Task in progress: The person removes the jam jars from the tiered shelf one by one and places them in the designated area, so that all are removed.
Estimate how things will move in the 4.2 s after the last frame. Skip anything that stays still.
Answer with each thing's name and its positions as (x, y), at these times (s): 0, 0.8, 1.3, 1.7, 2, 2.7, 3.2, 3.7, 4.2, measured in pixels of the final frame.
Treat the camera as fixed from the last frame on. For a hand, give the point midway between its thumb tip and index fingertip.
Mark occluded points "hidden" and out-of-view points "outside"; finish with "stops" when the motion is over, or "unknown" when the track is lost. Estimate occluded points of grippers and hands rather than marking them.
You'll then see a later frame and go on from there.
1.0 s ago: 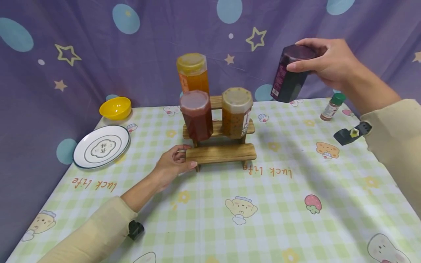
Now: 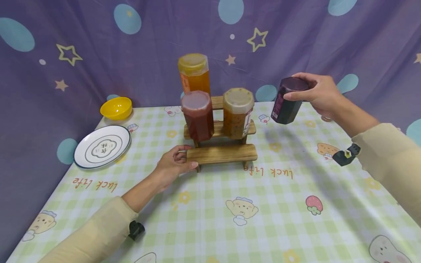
dark purple jam jar: (289, 101) (284, 113) (282, 119) (280, 122) stops
right hand: (282, 88) (277, 102) (274, 108) (273, 112) (273, 112) (274, 113) (278, 98) (278, 79) (257, 69)

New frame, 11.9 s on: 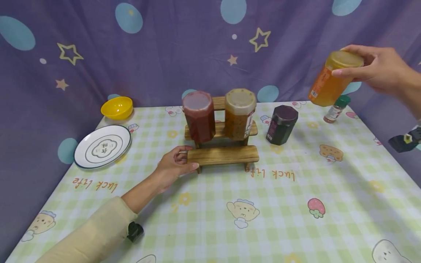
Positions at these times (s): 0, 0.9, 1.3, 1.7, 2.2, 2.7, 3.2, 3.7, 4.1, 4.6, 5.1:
orange jam jar: (334, 79) (331, 112) (325, 120) (324, 124) (327, 126) stops
right hand: (332, 65) (321, 101) (315, 109) (313, 112) (313, 114) (315, 106) (302, 91) (272, 92) (249, 94) (234, 102) (232, 103)

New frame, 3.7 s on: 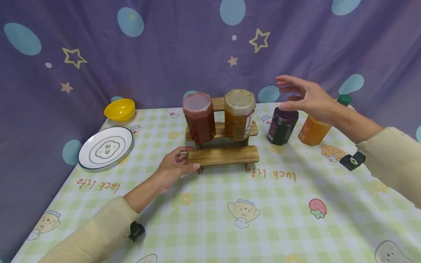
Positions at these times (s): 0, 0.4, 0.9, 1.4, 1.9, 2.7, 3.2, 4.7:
amber passion fruit jam jar: (239, 115) (239, 115) (239, 115) (239, 115) (239, 116) (261, 110) (282, 116) (297, 145)
right hand: (272, 92) (248, 95) (233, 102) (231, 103) (231, 104) (256, 99) (277, 104) (296, 134)

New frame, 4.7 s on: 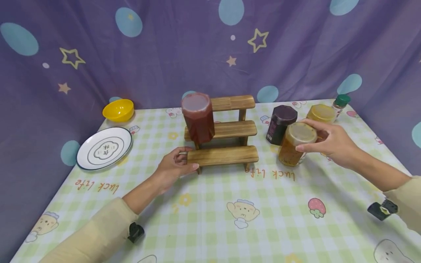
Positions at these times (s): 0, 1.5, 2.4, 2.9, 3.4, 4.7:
amber passion fruit jam jar: (296, 145) (290, 153) stops
right hand: (294, 134) (296, 131) (262, 110) (228, 106) (201, 105) (191, 112)

